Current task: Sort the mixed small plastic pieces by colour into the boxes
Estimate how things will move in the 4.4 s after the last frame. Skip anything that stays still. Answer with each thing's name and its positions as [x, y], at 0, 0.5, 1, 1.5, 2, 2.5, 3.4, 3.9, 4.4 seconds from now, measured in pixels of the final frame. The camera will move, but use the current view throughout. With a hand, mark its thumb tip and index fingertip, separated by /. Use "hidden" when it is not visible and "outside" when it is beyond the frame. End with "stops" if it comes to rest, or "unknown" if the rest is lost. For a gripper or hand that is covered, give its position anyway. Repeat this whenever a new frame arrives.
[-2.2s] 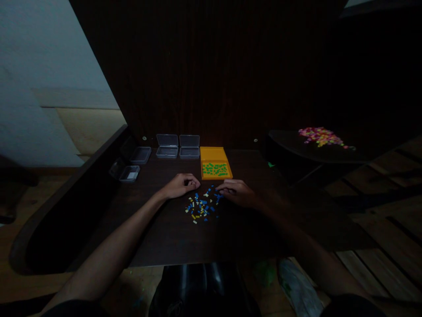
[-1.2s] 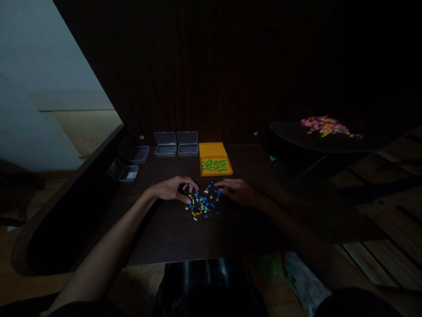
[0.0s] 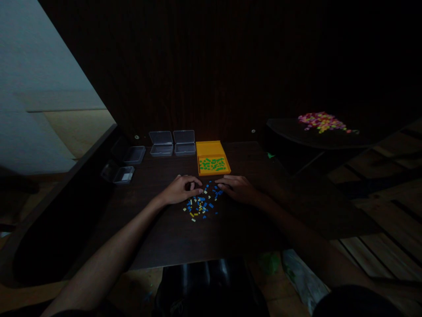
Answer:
orange hinged box with green pieces: [212, 158] [212, 158] [212, 158] [212, 158] [212, 158] [212, 158] [212, 158] [212, 153] [212, 148]
left hand: [203, 191]/[202, 187] [204, 199]/[202, 188] [206, 201]/[203, 186] [207, 200]/[204, 184] [208, 199]/[204, 185] [198, 179]/[198, 171] [198, 176]/[203, 174] [198, 173]/[203, 171] [198, 166]/[204, 164]
right hand: [219, 186]/[214, 184] [218, 191]/[212, 187] [218, 191]/[213, 187] [218, 191]/[213, 187] [218, 192]/[213, 187] [228, 174]/[224, 171] [219, 150]/[224, 154] [222, 146]/[225, 148] [221, 140]/[223, 143]

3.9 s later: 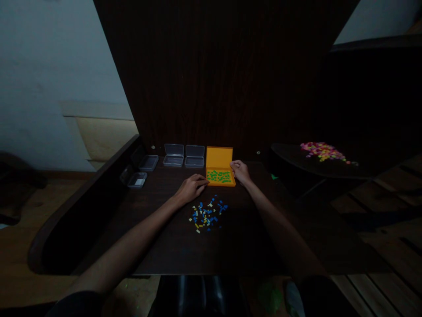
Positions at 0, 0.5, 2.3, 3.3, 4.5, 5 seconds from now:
clear hinged plastic box: [194, 157] [194, 157] [203, 165] [220, 178] [200, 168] [199, 171]
left hand: [205, 186]/[210, 184] [205, 179]/[210, 178] [192, 180]/[204, 174] [204, 193]/[213, 192] [201, 184]/[190, 162] [198, 182]/[194, 170]
right hand: [229, 163]/[231, 165] [228, 158]/[230, 160] [231, 178]/[230, 178] [232, 177]/[228, 185] [217, 195]/[213, 192] [217, 200]/[213, 199]

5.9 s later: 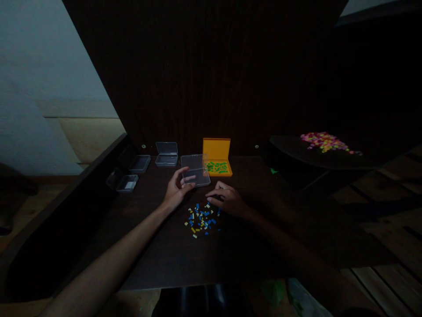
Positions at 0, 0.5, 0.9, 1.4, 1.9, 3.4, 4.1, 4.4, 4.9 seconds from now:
clear hinged plastic box: [195, 171] [194, 170] [197, 172] [197, 172] [198, 173] [206, 177] [199, 173] stops
left hand: [195, 184]/[189, 169] [195, 184]/[188, 169] [197, 186]/[190, 170] [198, 187]/[191, 170] [198, 186]/[192, 170] [205, 193]/[201, 173] [199, 185]/[192, 170] stops
right hand: [209, 199]/[206, 197] [210, 201]/[209, 202] [206, 201]/[203, 198] [204, 201]/[202, 198] [206, 198]/[203, 196] [220, 189]/[213, 183] [202, 202]/[200, 199] [203, 198]/[202, 197] [204, 178]/[203, 177]

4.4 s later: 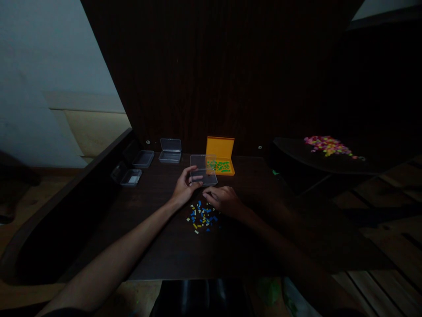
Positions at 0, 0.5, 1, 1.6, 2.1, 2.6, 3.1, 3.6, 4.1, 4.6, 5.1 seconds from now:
right hand: [206, 195]/[204, 194] [208, 175]/[206, 175] [210, 173]/[206, 173] [216, 176]/[210, 177] [206, 200]/[201, 202] [205, 202]/[200, 198] [207, 203]/[203, 203] [207, 199]/[201, 202] [208, 201]/[203, 202] [207, 200]/[202, 201] [205, 200]/[206, 200]

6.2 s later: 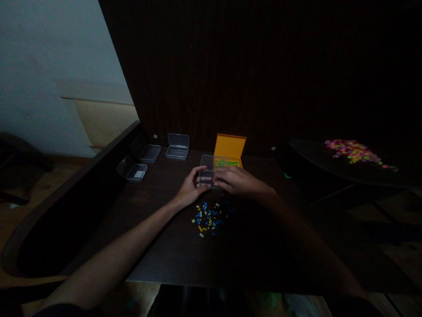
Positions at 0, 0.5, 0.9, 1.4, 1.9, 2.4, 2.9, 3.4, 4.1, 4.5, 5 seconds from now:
left hand: [211, 187]/[207, 169] [215, 190]/[210, 171] [207, 182]/[202, 166] [205, 180]/[199, 164] [206, 181]/[200, 165] [211, 187]/[207, 169] [208, 184]/[203, 167] [208, 184]/[202, 167] [213, 189]/[209, 170] [212, 188]/[208, 170] [208, 184]/[202, 167]
right hand: [215, 184]/[214, 185] [216, 182]/[213, 181] [224, 194]/[224, 195] [220, 199]/[221, 199] [222, 193]/[223, 195] [220, 183]/[220, 183] [218, 193]/[217, 195] [215, 195]/[215, 197] [217, 177]/[217, 176] [221, 177]/[216, 176] [227, 195]/[228, 195]

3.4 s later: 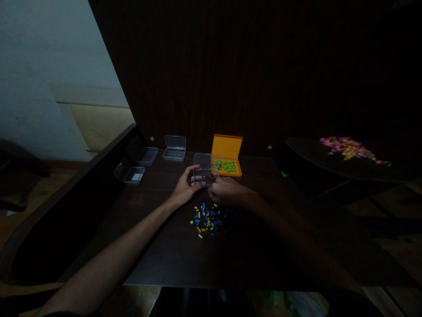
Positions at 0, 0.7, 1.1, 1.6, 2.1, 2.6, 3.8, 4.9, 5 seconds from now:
right hand: [213, 196]/[214, 197] [215, 178]/[215, 177] [218, 177]/[213, 177] [225, 195]/[226, 195] [222, 196]/[222, 196] [223, 197]/[225, 195] [224, 184]/[223, 185] [227, 185]/[225, 186] [228, 187]/[225, 185]

